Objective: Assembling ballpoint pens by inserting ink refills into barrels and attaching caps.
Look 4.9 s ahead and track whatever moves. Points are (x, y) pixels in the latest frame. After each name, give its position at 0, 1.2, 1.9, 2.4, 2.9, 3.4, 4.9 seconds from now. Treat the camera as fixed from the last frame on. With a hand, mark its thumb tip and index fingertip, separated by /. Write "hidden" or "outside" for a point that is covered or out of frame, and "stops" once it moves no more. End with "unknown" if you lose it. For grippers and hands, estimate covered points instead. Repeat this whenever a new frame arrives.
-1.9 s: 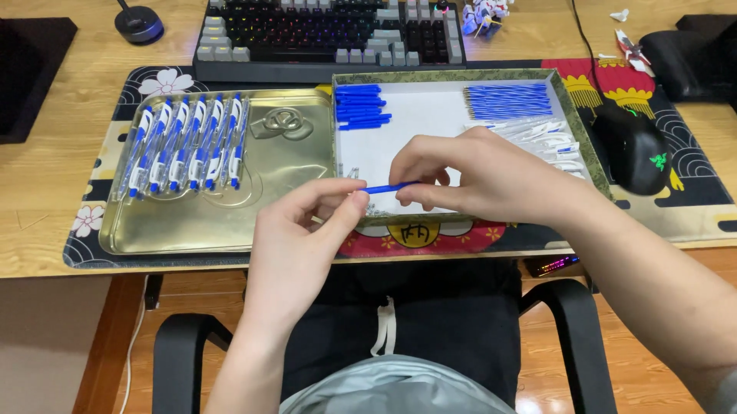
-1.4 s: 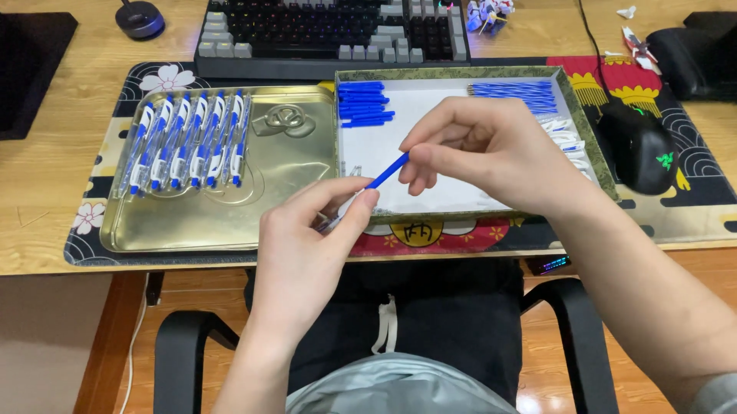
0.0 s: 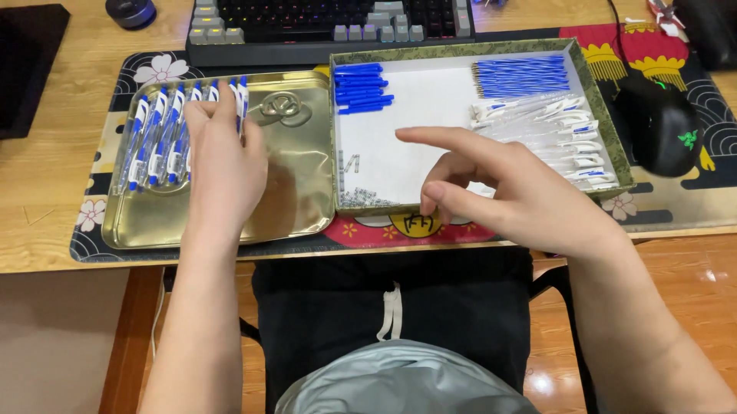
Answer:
clear pen barrel with white clip: (238, 121) (248, 107) (237, 127) stops
clear pen barrel with white clip: hidden hidden hidden hidden hidden (466, 129) (303, 116)
left hand: (249, 118)/(226, 82) (253, 108)/(251, 111) (352, 133)/(365, 123) (370, 152)/(384, 149) (365, 158)/(380, 152) (422, 161)/(428, 127) (298, 139)/(290, 130)
right hand: (432, 190)/(397, 140) (492, 183)/(490, 186) (507, 178)/(501, 180) (509, 180)/(516, 186) (490, 153)/(479, 134) (467, 122)/(459, 109) (391, 175)/(387, 174)

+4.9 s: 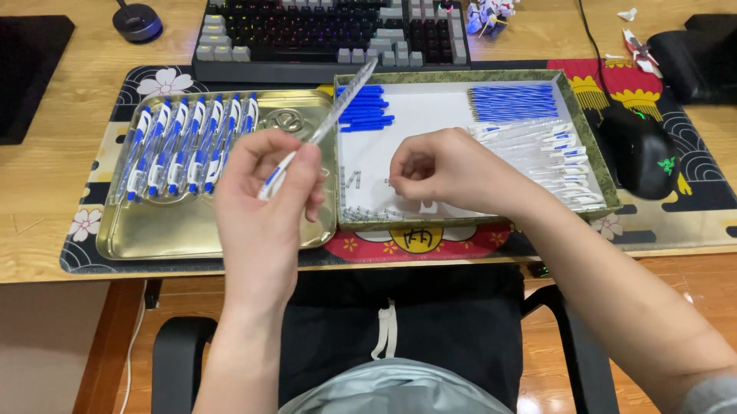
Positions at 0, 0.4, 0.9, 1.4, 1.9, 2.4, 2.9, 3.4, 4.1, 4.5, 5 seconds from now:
clear pen barrel with white clip: (319, 130) (283, 138) (294, 150) (296, 152) (253, 144) (341, 176) (294, 162) (297, 167) (343, 181) (360, 183) (352, 175)
small metal spring: hidden hidden hidden hidden (358, 163) (364, 149) (383, 135) stops
small metal spring: hidden hidden hidden hidden hidden hidden hidden (369, 187) (366, 155) (379, 153) (379, 150)
left hand: (313, 151)/(304, 143) (247, 134)/(271, 119) (259, 138)/(283, 131) (266, 140)/(285, 132) (267, 150)/(277, 153) (370, 179)/(352, 204) (315, 163)/(331, 179) (319, 165)/(311, 199) (363, 183)/(350, 214) (369, 184)/(378, 194) (365, 176)/(376, 153)
right hand: (395, 190)/(391, 189) (383, 201)/(371, 198) (364, 198)/(380, 194) (361, 195)/(355, 202) (364, 166)/(359, 164) (370, 150)/(372, 143) (396, 162)/(382, 165) (373, 186)/(377, 204) (374, 158)/(362, 151) (381, 153)/(373, 151) (387, 144)/(381, 145)

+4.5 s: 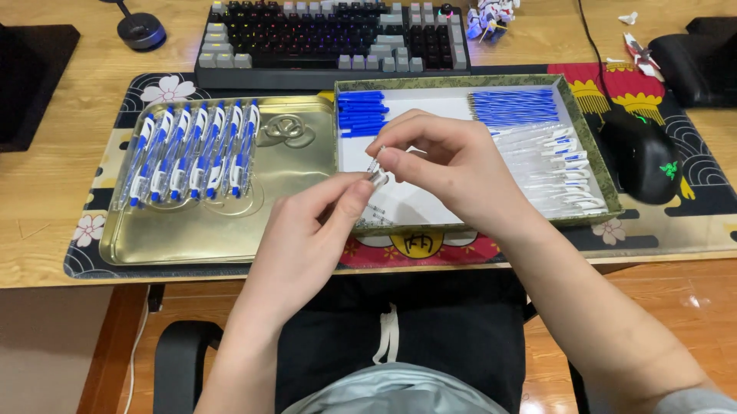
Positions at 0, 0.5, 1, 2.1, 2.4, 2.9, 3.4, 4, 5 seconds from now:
clear pen barrel with white clip: (359, 187) (351, 179) (366, 180) (369, 191) (360, 188) (370, 205) (367, 222) (331, 286) (346, 278)
thin blue ink refill: hidden hidden hidden (494, 95) (492, 86) (456, 189) (443, 206) (373, 265) hidden
left hand: (368, 189)/(377, 199) (364, 180)/(374, 158) (385, 178)/(396, 159) (393, 191)/(401, 175) (382, 187)/(396, 166) (407, 195)/(412, 196) (405, 216)/(409, 210) (374, 278)/(374, 264) (383, 264)/(384, 267)
right hand: (380, 158)/(372, 156) (385, 149)/(379, 150) (399, 167)/(389, 145) (503, 99)/(507, 99) (490, 89)/(489, 85) (448, 197)/(438, 195) (452, 209)/(435, 215) (383, 258)/(414, 263) (376, 139)/(372, 143)

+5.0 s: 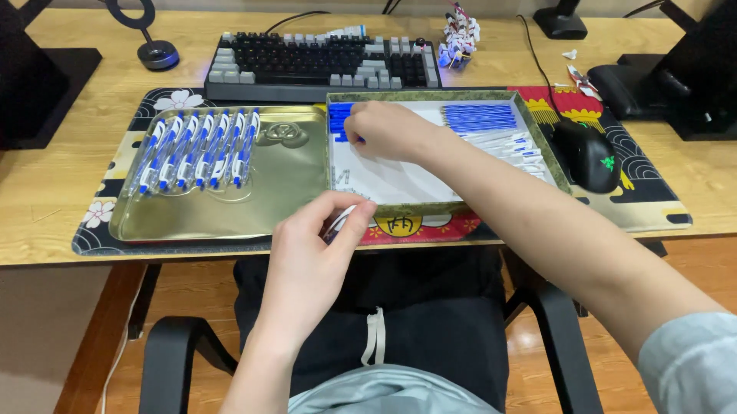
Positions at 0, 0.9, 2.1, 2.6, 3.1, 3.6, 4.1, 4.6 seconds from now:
clear pen barrel with white clip: (337, 224) (316, 168) (347, 201) (319, 180) (348, 186) (356, 183) (362, 184) (366, 182)
blue pen plunger cap: (347, 139) (350, 145) (347, 149) (368, 147) (390, 153) (407, 155) (406, 163) (405, 162)
left hand: (369, 208)/(369, 218) (343, 149)/(349, 163) (368, 188)/(381, 194) (343, 160)/(353, 163) (376, 169)/(383, 170) (389, 172)/(396, 168) (397, 173)/(402, 171) (397, 171)/(403, 168)
right hand: (363, 141)/(360, 145) (381, 147)/(368, 147) (364, 140)/(370, 149) (374, 146)/(361, 150) (395, 155)/(384, 156) (411, 158)/(407, 155) (411, 173)/(404, 165) (418, 161)/(414, 152)

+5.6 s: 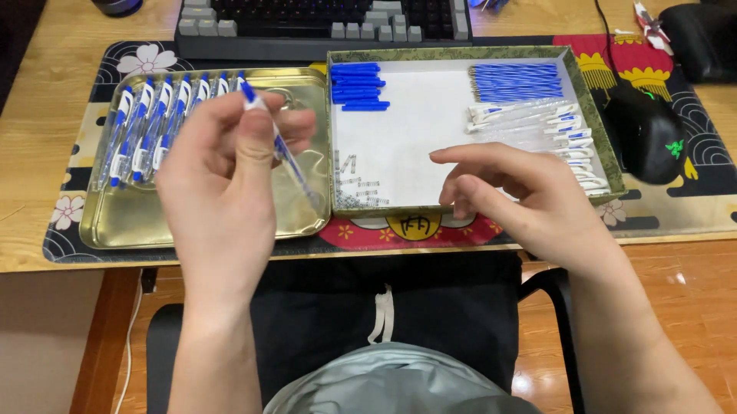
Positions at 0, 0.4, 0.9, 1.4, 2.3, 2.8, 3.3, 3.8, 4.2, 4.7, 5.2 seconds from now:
clear pen barrel with white clip: (280, 146) (254, 145) (288, 160) (260, 135) (245, 121) (245, 117) (232, 124) stops
blue pen plunger cap: (246, 90) (215, 158) hidden hidden hidden hidden (240, 173) stops
clear pen barrel with white clip: hidden hidden hidden hidden hidden (518, 147) (380, 118) (243, 123) (242, 130) (214, 131) (128, 141)
small metal spring: hidden hidden hidden hidden hidden hidden hidden hidden hidden (333, 156) (367, 121)
left hand: (267, 111)/(274, 110) (236, 151)/(236, 143) (271, 177)/(277, 165) (263, 164)/(267, 163) (257, 155)/(250, 159) (261, 150)/(248, 154) (342, 163)/(349, 128) (224, 179)/(212, 136) (217, 182)/(212, 142) (195, 178)/(191, 142) (166, 149)/(141, 111)
right hand: (463, 183)/(437, 165) (512, 179)/(500, 160) (525, 184)/(523, 182) (517, 198)/(515, 200) (497, 163)/(489, 146) (504, 151)/(503, 148) (429, 88)/(427, 82) (341, 168)/(332, 153) (338, 169)/(337, 159) (337, 157)/(336, 155) (371, 128)/(370, 122)

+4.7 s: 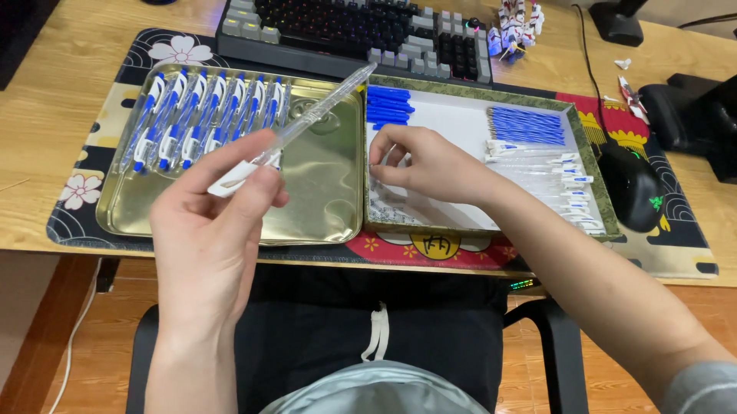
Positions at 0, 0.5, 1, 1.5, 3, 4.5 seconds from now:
clear pen barrel with white clip: (295, 129) (223, 126) (409, 191) (421, 194) (396, 182) (415, 187)
small metal spring: (372, 169) (419, 141) (436, 176) (444, 176) hidden hidden
thin blue ink refill: hidden hidden hidden hidden (537, 101) (458, 167)
left hand: (273, 171)/(265, 136) (258, 139)/(240, 99) (430, 192)/(435, 177) (444, 196)/(448, 179) (418, 173)/(429, 155) (445, 185)/(439, 174)
right hand: (376, 171)/(375, 169) (422, 148)/(421, 143) (443, 177)/(437, 181) (445, 168)/(445, 179) (552, 110)/(548, 108) (496, 160)/(453, 148)

